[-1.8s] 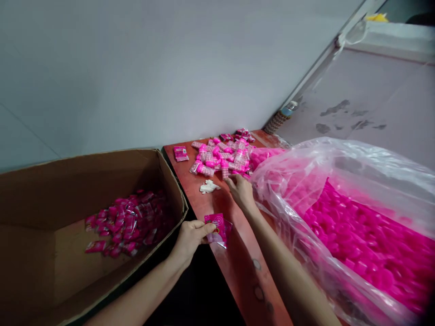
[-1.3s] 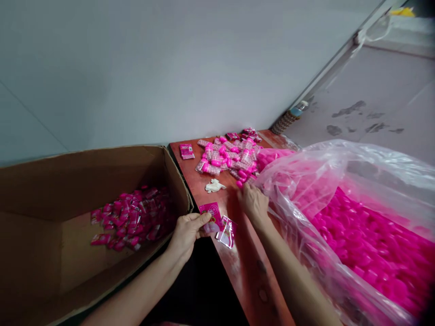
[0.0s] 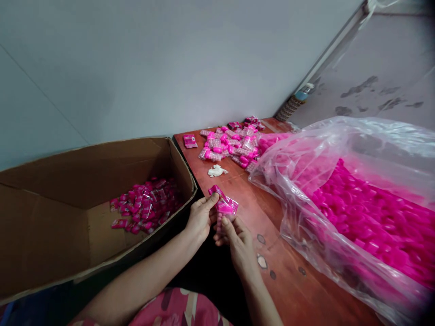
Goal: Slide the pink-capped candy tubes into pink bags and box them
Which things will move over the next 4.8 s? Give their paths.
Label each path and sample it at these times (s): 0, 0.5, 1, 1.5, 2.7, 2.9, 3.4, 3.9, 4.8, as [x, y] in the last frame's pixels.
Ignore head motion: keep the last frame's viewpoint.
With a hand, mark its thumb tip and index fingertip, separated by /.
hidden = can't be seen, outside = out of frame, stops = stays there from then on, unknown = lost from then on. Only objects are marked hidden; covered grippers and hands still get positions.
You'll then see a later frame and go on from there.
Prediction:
pink printed candy pouch: [218, 197] [222, 197] [228, 199] [227, 203] [228, 204] [230, 205] [223, 208] hidden hidden
left hand: [218, 194]/[218, 199] [229, 204]/[227, 213] [234, 210]/[231, 219] [233, 213]/[231, 223] [229, 208]/[229, 219] [232, 214]/[232, 223] [229, 220]/[230, 227] [233, 214]/[235, 202] [233, 205]/[233, 210]
right hand: [225, 218]/[221, 220] [227, 220]/[224, 221] [231, 219]/[226, 224] [230, 221]/[225, 227] [230, 222]/[225, 225] [232, 222]/[227, 226] [229, 223]/[232, 218] [245, 224]/[242, 227] [240, 204]/[241, 198]

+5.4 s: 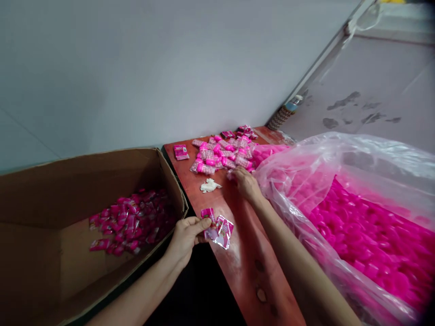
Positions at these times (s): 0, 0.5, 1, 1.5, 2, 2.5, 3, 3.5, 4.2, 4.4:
pink printed candy pouch: [209, 223] [203, 219] [203, 218] [209, 218] [218, 220] [226, 223] [220, 227] hidden hidden hidden
pink-capped candy tube: [232, 175] [238, 208] [228, 232] [226, 239] [223, 238] [228, 236] [222, 235] hidden hidden hidden
left hand: [211, 219]/[210, 226] [203, 217]/[200, 219] [202, 213]/[201, 214] [209, 215]/[208, 216] [220, 223]/[219, 228] [236, 237]/[233, 244] [228, 240]/[228, 247] [230, 241]/[231, 228] [230, 235]/[228, 219] [223, 227]/[223, 235]
right hand: [237, 178]/[229, 175] [242, 206]/[249, 210] [233, 238]/[234, 242] [230, 246]/[230, 250] [226, 246]/[224, 247] [231, 246]/[231, 248] [230, 249]/[231, 243] [246, 245]/[243, 249] [239, 232]/[242, 223] [234, 211]/[229, 206]

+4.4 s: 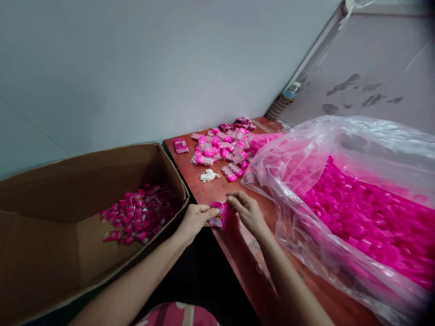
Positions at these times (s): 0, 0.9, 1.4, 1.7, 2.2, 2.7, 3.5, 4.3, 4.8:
pink printed candy pouch: [217, 214] [205, 199] [214, 203] [217, 203] [223, 204] [219, 208] hidden hidden hidden
pink printed candy pouch: hidden hidden hidden hidden hidden hidden [225, 215] [221, 216] [206, 208]
left hand: [220, 209]/[220, 216] [203, 194]/[203, 195] [212, 199]/[212, 202] [215, 200]/[218, 207] [228, 213]/[226, 222] [225, 214]/[225, 221] [226, 219]/[227, 212] [221, 210]/[221, 218] [209, 204]/[209, 209]
right hand: [231, 195]/[227, 191] [221, 223]/[221, 227] [221, 227]/[221, 231] [220, 226]/[219, 229] [223, 226]/[220, 230] [225, 228]/[227, 219] [238, 223]/[238, 227] [232, 209]/[238, 204] [238, 171]/[227, 165]

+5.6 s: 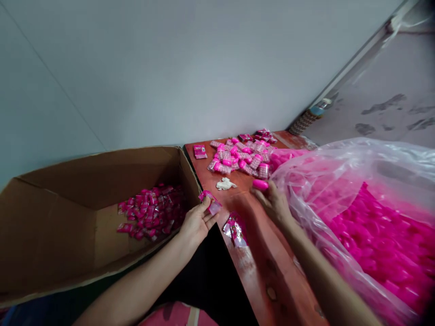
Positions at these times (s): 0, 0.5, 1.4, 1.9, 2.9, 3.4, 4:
pink printed candy pouch: [210, 202] [228, 208] [242, 214] [242, 215] hidden hidden hidden
pink printed candy pouch: hidden hidden hidden hidden [241, 226] [251, 227] [230, 215]
pink-capped candy tube: [260, 187] [240, 227] [247, 228] [245, 229] hidden hidden hidden
left hand: [209, 199]/[210, 200] [228, 204]/[227, 207] [256, 227]/[252, 234] [251, 227]/[248, 235] [242, 236]/[245, 222] [247, 229]/[247, 216] [234, 214]/[229, 221]
right hand: [253, 191]/[254, 188] [237, 229]/[236, 233] [245, 235]/[242, 241] [247, 239]/[241, 237] [270, 227]/[264, 232] [258, 228]/[261, 221] [264, 183]/[265, 184]

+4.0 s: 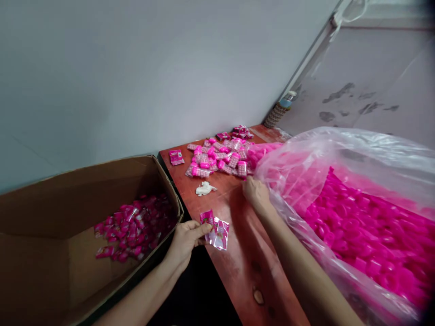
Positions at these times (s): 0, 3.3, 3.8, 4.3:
pink printed candy pouch: [208, 225] hidden hidden [184, 262]

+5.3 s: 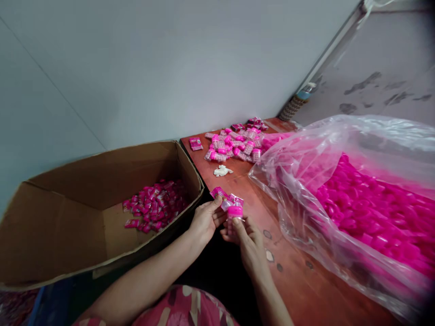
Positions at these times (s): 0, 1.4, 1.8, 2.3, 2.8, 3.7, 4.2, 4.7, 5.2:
pink printed candy pouch: [221, 198] [240, 204] [239, 207] hidden hidden hidden hidden hidden hidden
pink printed candy pouch: hidden hidden hidden [238, 205] [238, 205] [237, 201] [226, 195] [225, 197] [221, 197]
large clear bag of pink caps: [353, 206] [353, 206] [353, 206] [353, 206] [353, 206] [353, 206] [365, 206] [376, 206] [387, 192]
left hand: [222, 197]/[223, 201] [246, 211]/[243, 220] [246, 216]/[246, 223] [240, 211]/[239, 199] [240, 207]/[241, 203] [238, 197]/[237, 205] [226, 190]/[226, 196] [223, 192]/[226, 195] [218, 192]/[222, 195]
right hand: [235, 218]/[233, 214] [241, 218]/[240, 219] [242, 218]/[246, 217] [252, 217]/[250, 222] [253, 215]/[251, 222] [243, 184]/[242, 183] unknown

